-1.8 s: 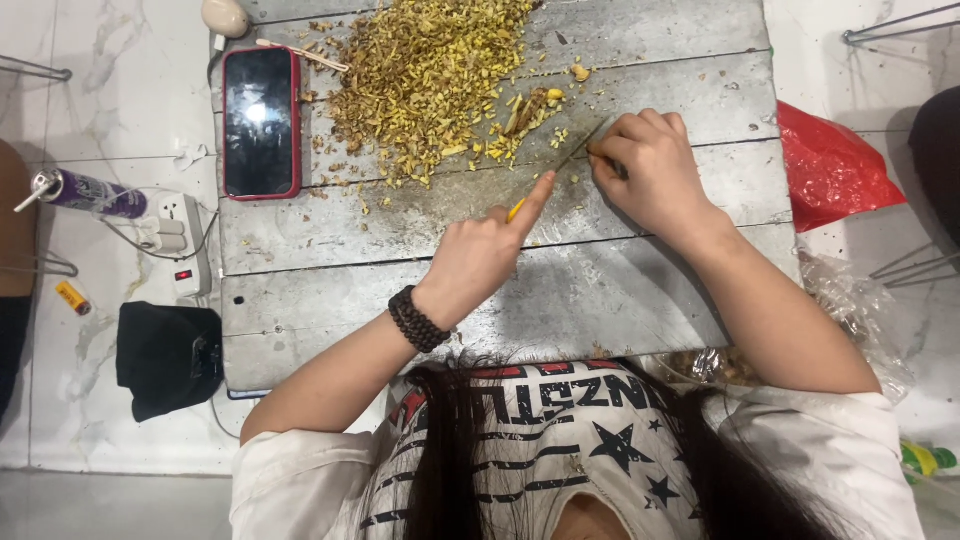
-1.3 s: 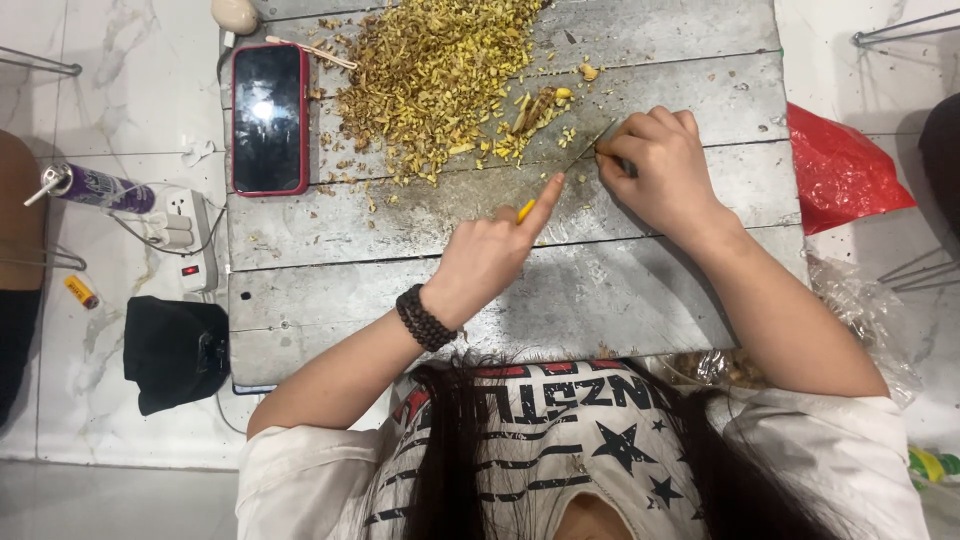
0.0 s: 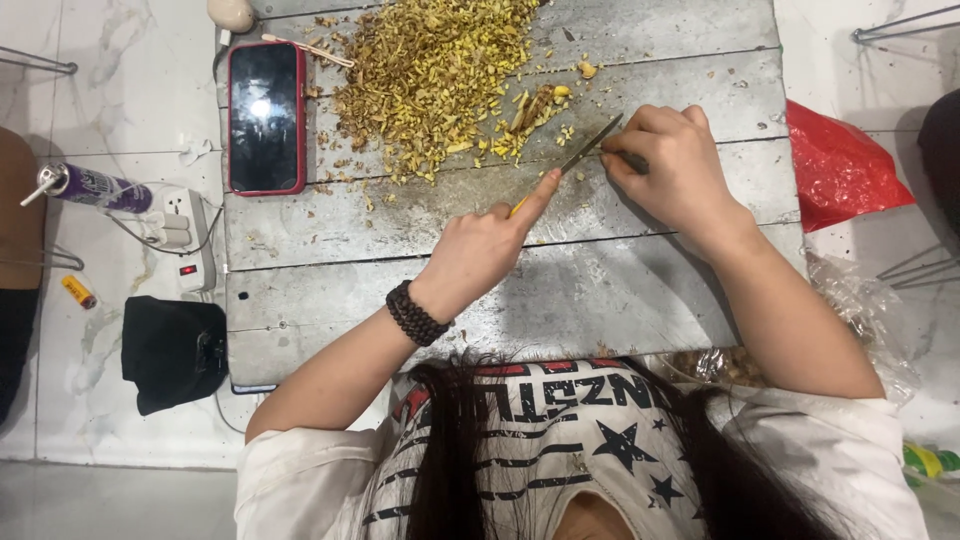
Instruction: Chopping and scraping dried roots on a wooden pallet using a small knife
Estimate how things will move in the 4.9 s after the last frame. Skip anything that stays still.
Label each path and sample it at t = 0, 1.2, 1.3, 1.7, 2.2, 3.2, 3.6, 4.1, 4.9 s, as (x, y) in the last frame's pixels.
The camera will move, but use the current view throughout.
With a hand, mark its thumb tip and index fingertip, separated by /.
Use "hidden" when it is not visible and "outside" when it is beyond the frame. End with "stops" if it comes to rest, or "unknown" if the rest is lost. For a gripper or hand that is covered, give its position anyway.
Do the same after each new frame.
right hand: (610, 160)/(607, 150) (609, 162)/(605, 151) (609, 161)/(603, 151) (610, 162)/(606, 151) (611, 162)/(606, 153) (608, 163)/(604, 151) (613, 155)/(610, 145) (621, 141)/(615, 130) (624, 142)/(619, 137)

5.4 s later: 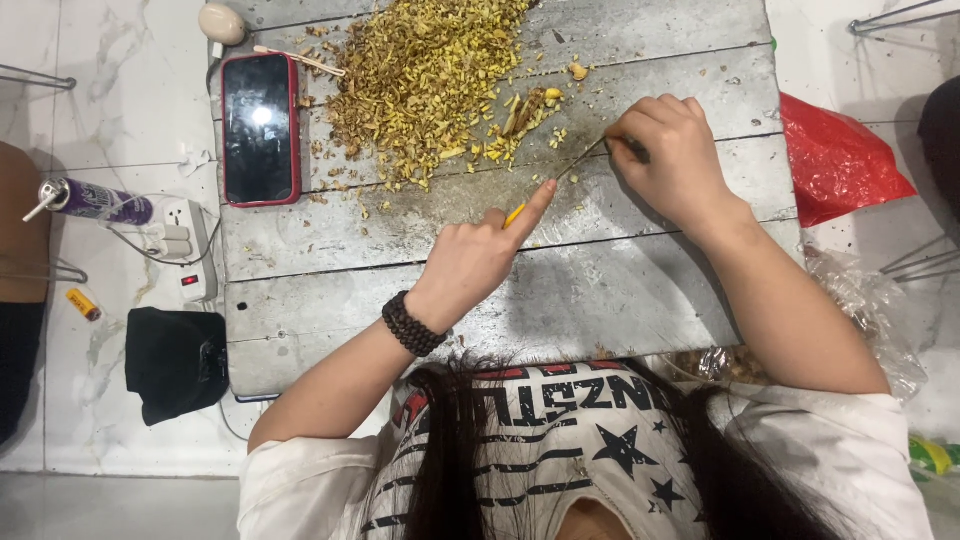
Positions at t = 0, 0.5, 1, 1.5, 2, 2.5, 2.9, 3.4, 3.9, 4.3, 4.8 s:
small knife with yellow handle: (561, 174) (561, 171) (546, 170) (555, 174) (549, 170) (551, 178) (554, 178) (559, 182) (550, 176) (536, 177) (552, 182)
left hand: (503, 229)/(546, 175) (503, 232)/(543, 174) (510, 221)/(535, 179) (501, 227)/(544, 175) (509, 218)/(528, 169) (500, 227)/(529, 168) (503, 225)/(537, 173) (506, 231)/(551, 188) (512, 218)/(541, 172) (499, 212)/(498, 168) (509, 221)/(508, 175)
right hand: (617, 141)/(612, 139) (616, 143)/(614, 138) (607, 161)/(607, 157) (607, 149)/(607, 135) (600, 156)/(600, 153) (611, 147)/(601, 139) (610, 147)/(606, 144) (615, 154)/(611, 150) (609, 147)/(592, 133) (604, 152)/(581, 120) (618, 131)/(604, 113)

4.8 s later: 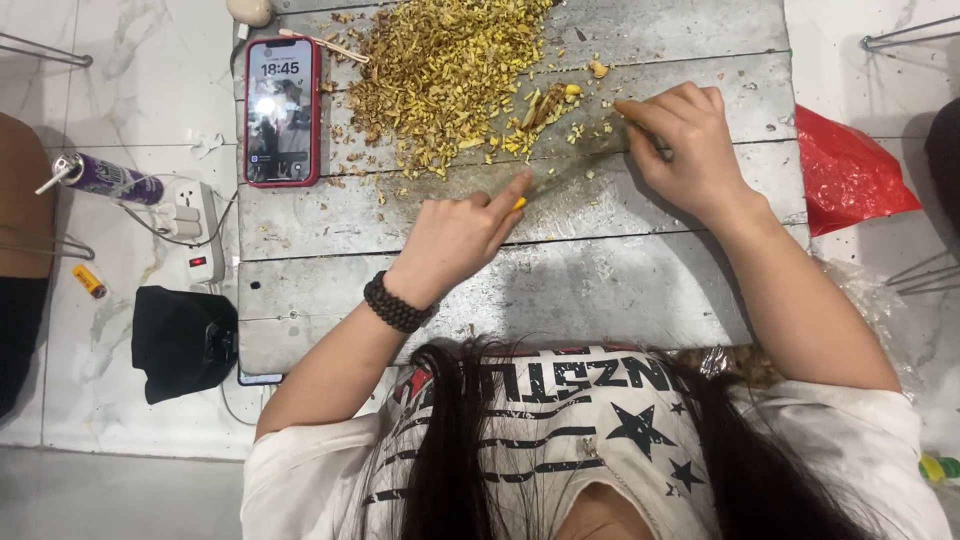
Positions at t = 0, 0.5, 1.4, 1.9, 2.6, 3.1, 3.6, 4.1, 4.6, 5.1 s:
small knife with yellow handle: (564, 174) (536, 148) (488, 120) (596, 189) (593, 190) (594, 190) (594, 190) (590, 200) (588, 198) (587, 176)
thin dried root strip: (533, 110) (533, 110) (544, 109) (571, 176) (566, 185) (563, 184) (561, 188) (561, 191) (559, 189) (554, 197)
left hand: (520, 210)/(521, 165) (499, 188)/(496, 147) (477, 165)/(472, 121) (546, 228)/(559, 165) (552, 226)/(562, 165) (551, 229)/(563, 164) (549, 228)/(560, 167) (545, 232)/(564, 171) (547, 227)/(563, 164) (542, 220)/(558, 174)
right hand: (630, 126)/(617, 108) (628, 131)/(615, 113) (575, 78)/(566, 79) (584, 169)/(567, 167) (572, 203)/(570, 181) (577, 186)/(568, 178) (570, 198)/(566, 179) (571, 186)/(559, 176) (567, 185)/(557, 169) (562, 201)/(561, 185)

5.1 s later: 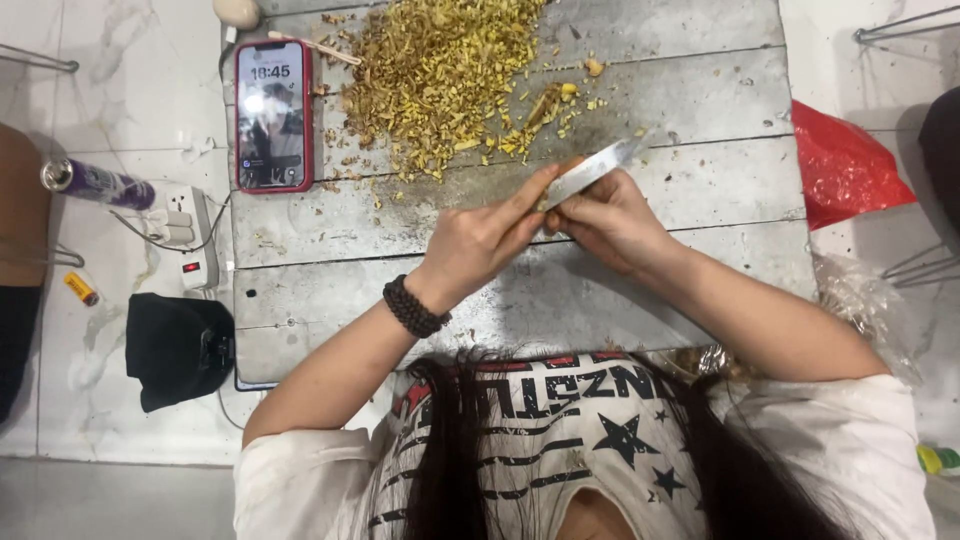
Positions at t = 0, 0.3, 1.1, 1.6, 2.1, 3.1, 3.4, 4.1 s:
small knife with yellow handle: (581, 177) (581, 194) (586, 196) (587, 186) (586, 213) (591, 192) (587, 207) (586, 205)
right hand: (556, 202)/(555, 185) (556, 208)/(556, 181) (566, 189)/(555, 178) (561, 203)/(555, 177) (563, 192)/(559, 169) (559, 205)/(558, 153) (563, 199)/(560, 171) (561, 199)/(564, 182)

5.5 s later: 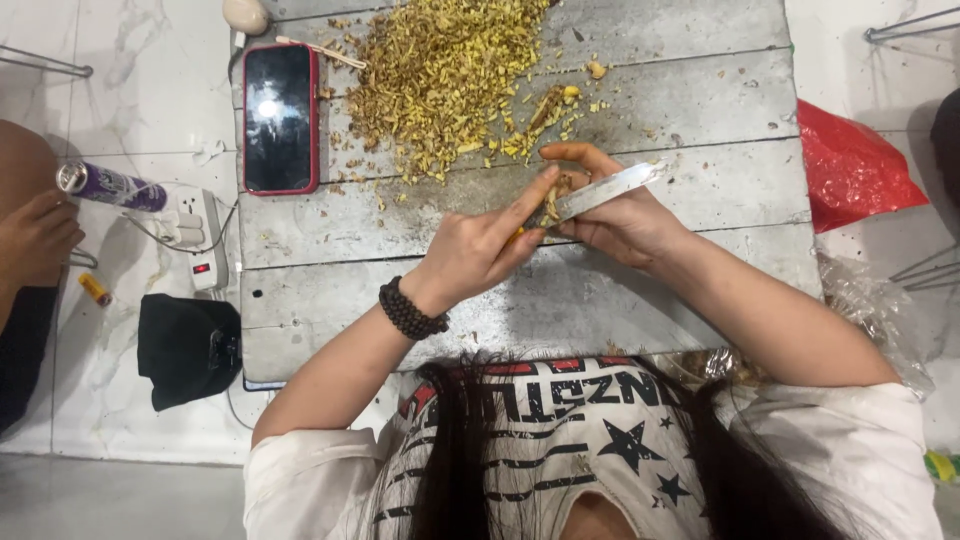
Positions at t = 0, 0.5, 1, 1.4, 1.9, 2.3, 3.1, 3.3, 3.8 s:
right hand: (562, 202)/(547, 151) (559, 208)/(559, 175) (559, 209)/(553, 169) (560, 208)/(544, 171) (561, 208)/(540, 160) (562, 209)/(552, 159) (563, 205)/(552, 171) (561, 211)/(548, 175) (560, 208)/(553, 180)

